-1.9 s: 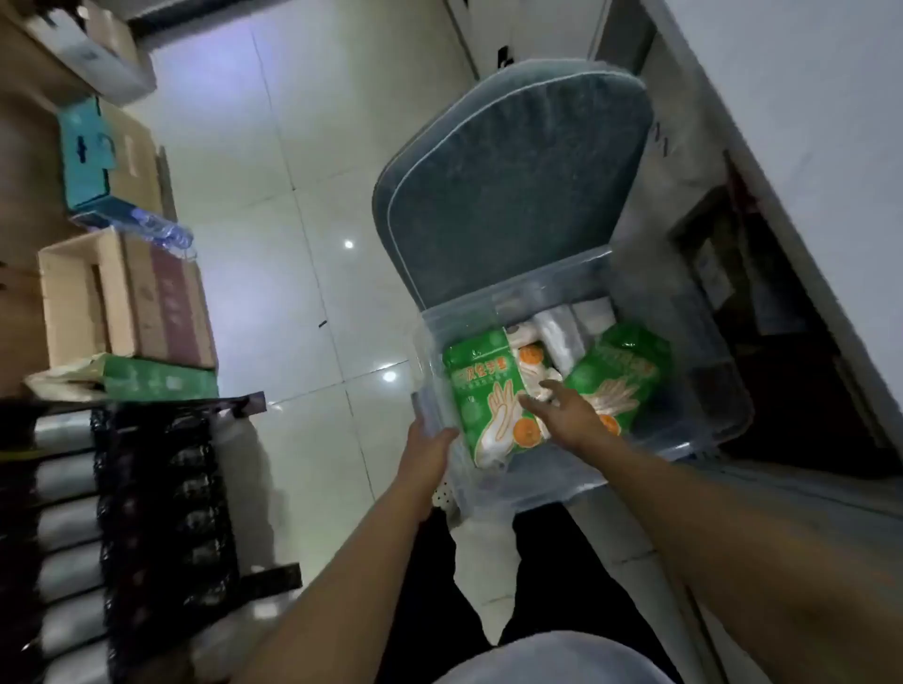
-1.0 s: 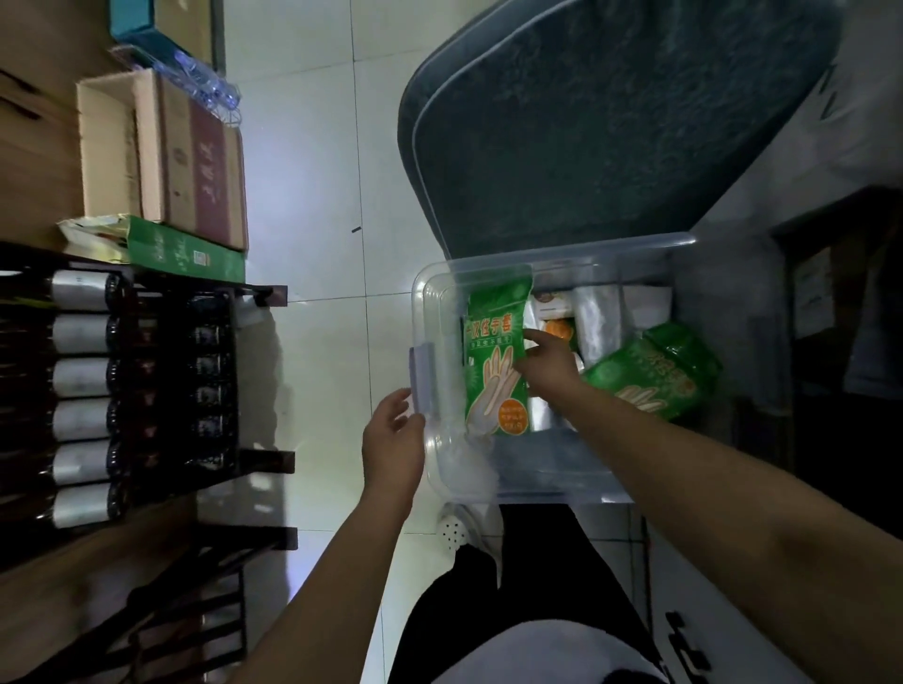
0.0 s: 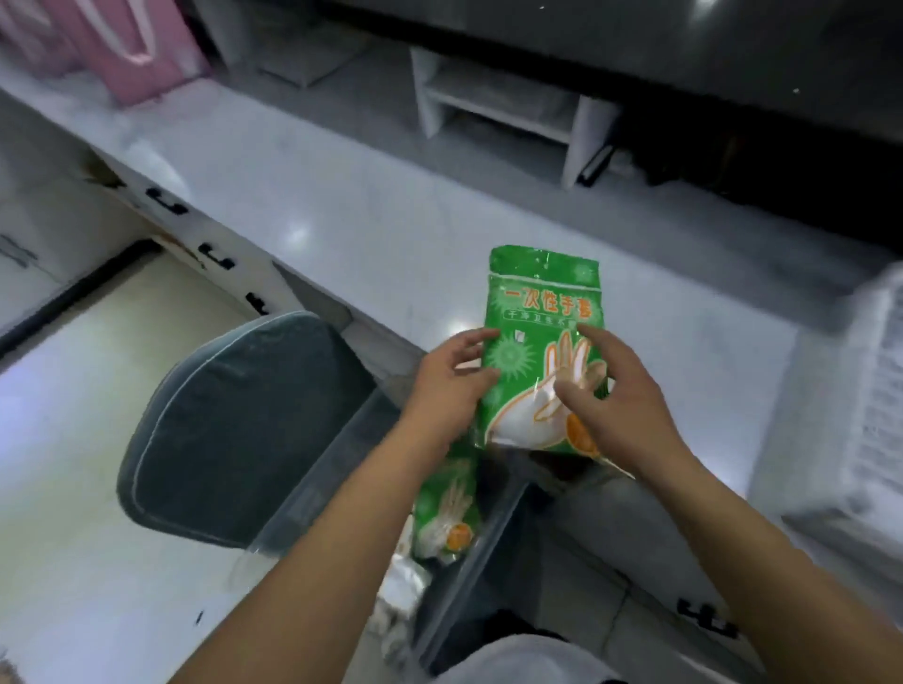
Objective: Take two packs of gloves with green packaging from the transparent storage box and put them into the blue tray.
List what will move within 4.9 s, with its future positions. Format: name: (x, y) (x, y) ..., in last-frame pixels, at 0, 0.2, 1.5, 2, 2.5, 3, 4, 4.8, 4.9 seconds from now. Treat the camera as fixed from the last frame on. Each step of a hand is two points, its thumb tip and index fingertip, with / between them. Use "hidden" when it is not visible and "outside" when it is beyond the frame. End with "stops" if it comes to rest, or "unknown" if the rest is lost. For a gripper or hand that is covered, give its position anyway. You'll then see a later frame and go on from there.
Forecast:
green glove pack: (542, 350) (617, 310) (608, 389) (608, 389) (608, 389) (608, 389) hidden hidden hidden
green glove pack: (432, 483) (432, 483) (432, 483) (444, 490) (434, 494) (373, 529) (678, 352) (617, 328) (615, 327)
left hand: (490, 382)/(496, 341) (581, 350)/(569, 307) (402, 559)/(392, 531) (434, 510)/(430, 504) (420, 508)/(421, 490) (354, 558)/(376, 515) (629, 365)/(610, 325) (582, 310)/(563, 287) (577, 303)/(565, 294)
right hand: (555, 382)/(571, 328) (601, 363)/(628, 314) (417, 670)/(434, 604) (432, 670)/(446, 607) (426, 657)/(443, 599) (451, 536)/(459, 514) (674, 409)/(683, 342) (615, 361)/(624, 323) (582, 355)/(606, 301)

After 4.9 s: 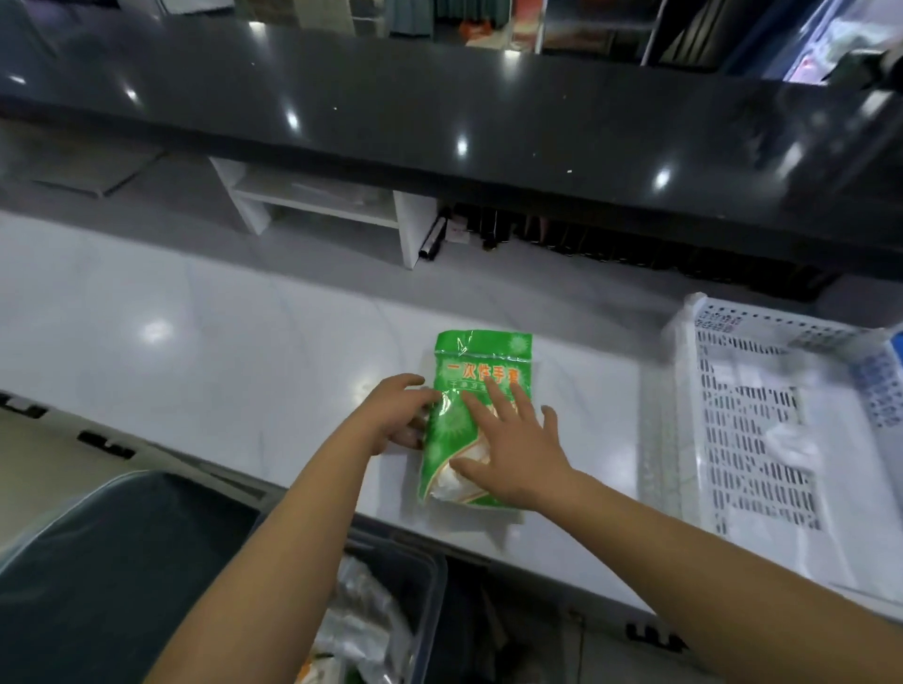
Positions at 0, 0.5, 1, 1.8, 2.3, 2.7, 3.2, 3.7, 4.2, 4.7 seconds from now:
green glove pack: (477, 417) (475, 414) (500, 406) outside outside outside outside outside outside outside
left hand: (439, 394)/(428, 381) (450, 398)/(443, 403) (474, 394)/(468, 381) outside outside outside outside outside outside outside
right hand: (452, 456)/(464, 388) (439, 451)/(453, 390) (552, 512)/(570, 448) outside outside outside outside outside outside outside

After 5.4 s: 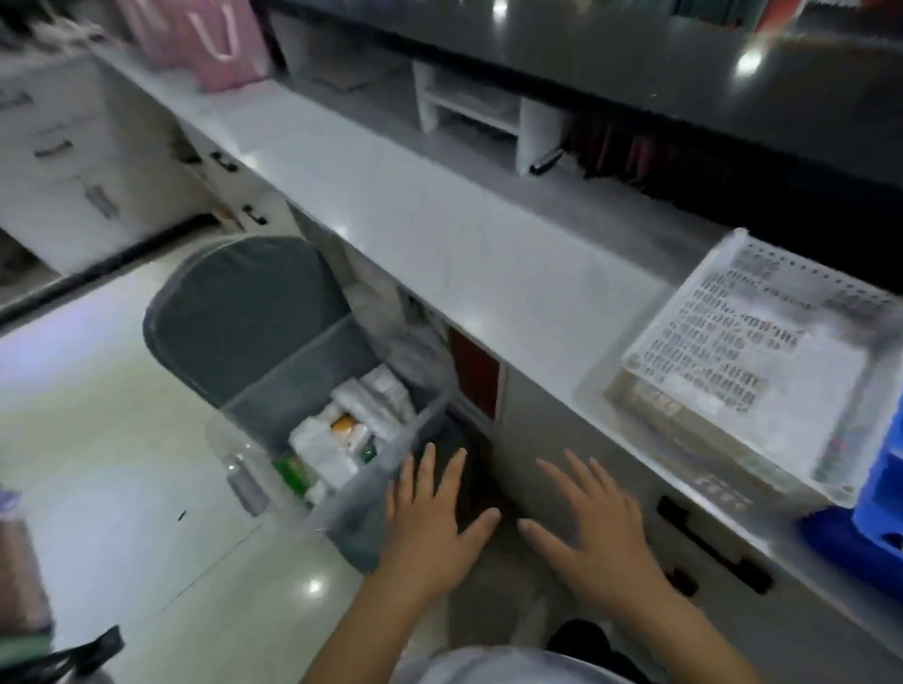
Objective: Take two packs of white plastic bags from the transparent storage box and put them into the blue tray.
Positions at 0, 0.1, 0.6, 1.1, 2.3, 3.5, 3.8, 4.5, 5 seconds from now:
bundle of white plastic bags: (325, 451) (325, 451) (325, 451) (325, 451) (312, 434) (247, 364) (251, 338) (335, 335) (538, 366)
bundle of white plastic bags: (367, 408) (367, 408) (367, 408) (367, 408) (363, 404) (289, 339) (293, 346) (362, 344) (538, 364)
left hand: (497, 501)/(461, 442) (425, 534)/(389, 475) (331, 514)/(298, 486) (327, 465)/(307, 454) (305, 433)/(300, 431) (241, 363)/(247, 351) (243, 337)/(252, 315) (328, 316)/(329, 307) (531, 339)/(512, 320)
right hand: (523, 513)/(539, 450) (456, 544)/(474, 480) (369, 474)/(386, 434) (382, 429)/(390, 408) (354, 409)/(372, 395) (256, 320)/(268, 324) (256, 324)/(263, 318) (351, 288)/(389, 275) (622, 417)/(613, 402)

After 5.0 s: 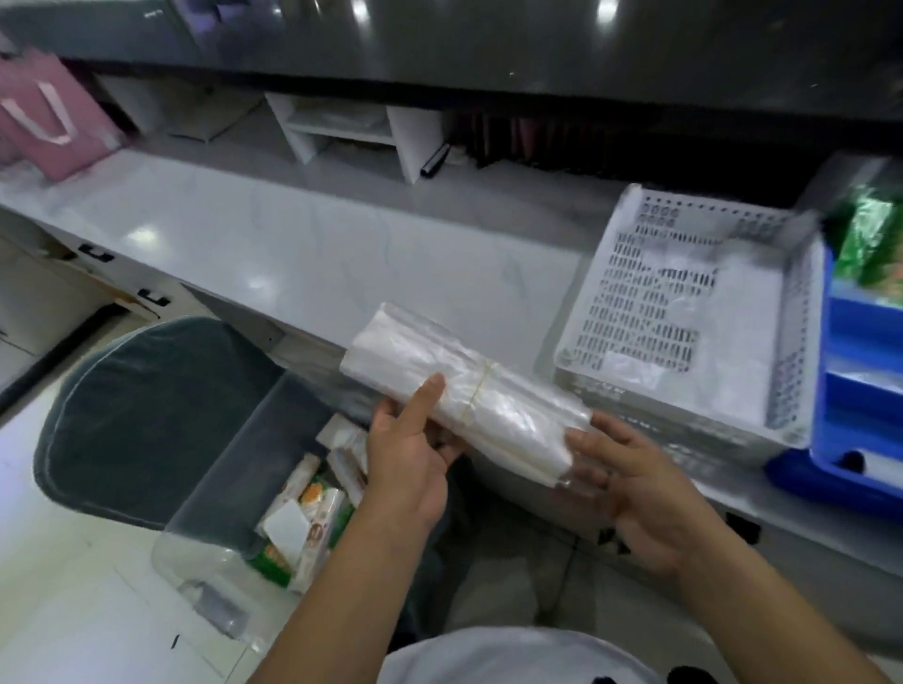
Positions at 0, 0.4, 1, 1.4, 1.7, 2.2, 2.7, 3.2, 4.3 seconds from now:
bundle of white plastic bags: (463, 406) (614, 352) (699, 278) outside outside outside outside outside outside
bundle of white plastic bags: (470, 394) (638, 334) (715, 255) outside outside outside outside outside outside
left hand: (445, 382)/(425, 361) (593, 322)/(569, 297) (695, 272)/(684, 259) (745, 149)/(800, 232) outside/(896, 265) outside (878, 314)/outside (883, 315)/outside (743, 552)/(682, 449)
right hand: (561, 442)/(553, 417) (710, 428)/(671, 394) (774, 369)/(763, 364) outside outside outside outside outside (772, 507)/(760, 435)

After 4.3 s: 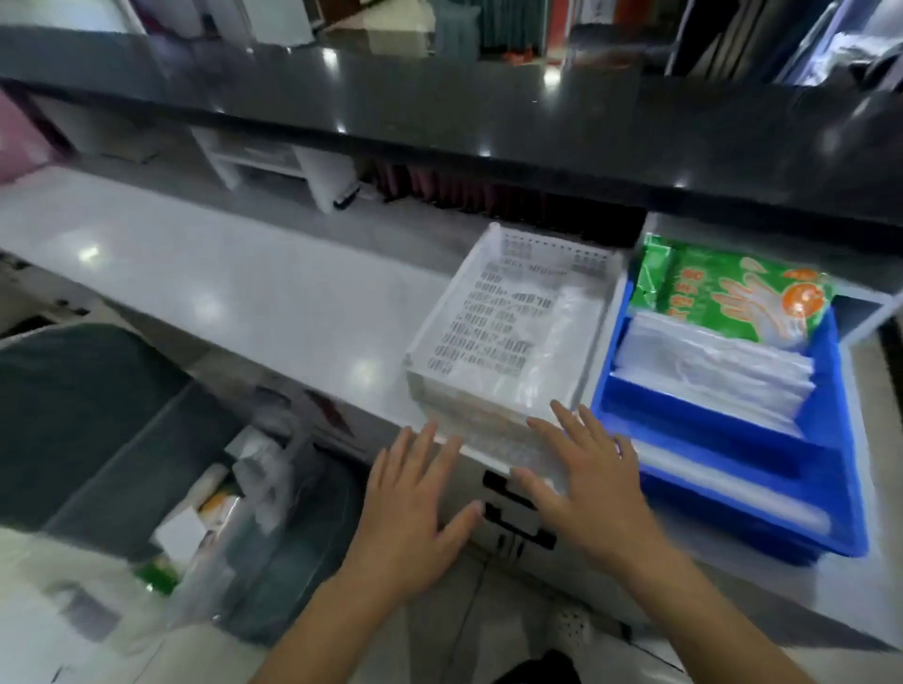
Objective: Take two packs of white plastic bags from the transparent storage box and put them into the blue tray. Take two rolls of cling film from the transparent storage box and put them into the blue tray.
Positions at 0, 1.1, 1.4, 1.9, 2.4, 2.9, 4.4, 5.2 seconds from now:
cling film roll with printed label: hidden (202, 540) (202, 540) (213, 526) (191, 517) (122, 484) (239, 490) (272, 538)
cling film roll with printed label: hidden (257, 494) (257, 494) (257, 494) (257, 494) hidden (244, 488) (161, 518)
left hand: (478, 501)/(460, 425) (73, 616)/(52, 590) (117, 564)/(116, 541) (207, 546)/(199, 532) (190, 528)/(188, 511) (121, 502)/(120, 473) (253, 485)/(244, 487) (169, 533)/(143, 490)
right hand: (512, 468)/(523, 416) (183, 554)/(202, 517) (211, 553)/(227, 519) (223, 539)/(244, 508) (184, 511)/(215, 471) (97, 477)/(135, 447) (230, 505)/(250, 470) (259, 545)/(280, 486)

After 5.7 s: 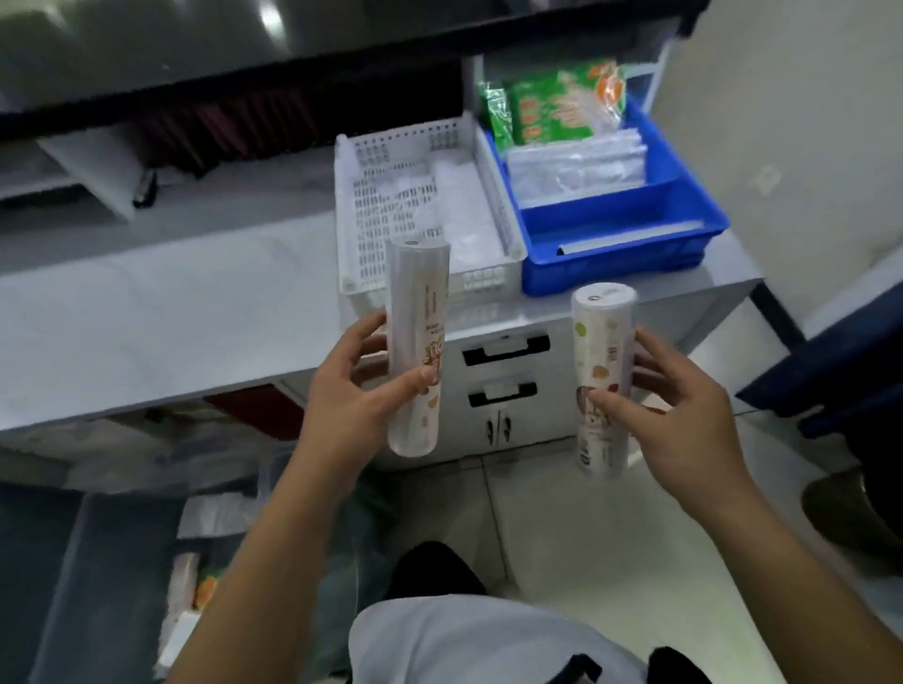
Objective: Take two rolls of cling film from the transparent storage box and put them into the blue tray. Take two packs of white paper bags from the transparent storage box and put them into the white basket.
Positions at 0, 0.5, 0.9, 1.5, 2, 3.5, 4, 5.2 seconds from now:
cling film roll with printed label: (604, 381) (627, 219) (602, 195) (619, 211) (624, 206) hidden hidden hidden
cling film roll with printed label: (416, 347) (452, 191) (450, 155) (509, 141) (577, 152) (632, 213) (632, 213) hidden
left hand: (439, 374)/(391, 309) (463, 199)/(441, 168) (461, 160)/(440, 127) (528, 135)/(488, 119) (584, 169)/(578, 115) (665, 220)/(651, 163) (561, 479)/(480, 434) outside
right hand: (590, 400)/(623, 327) (623, 241)/(650, 165) (602, 206)/(570, 172) (609, 223)/(572, 197) (655, 204)/(638, 178) (701, 266)/(710, 204) (574, 406)/(537, 330) (249, 619)/(230, 588)

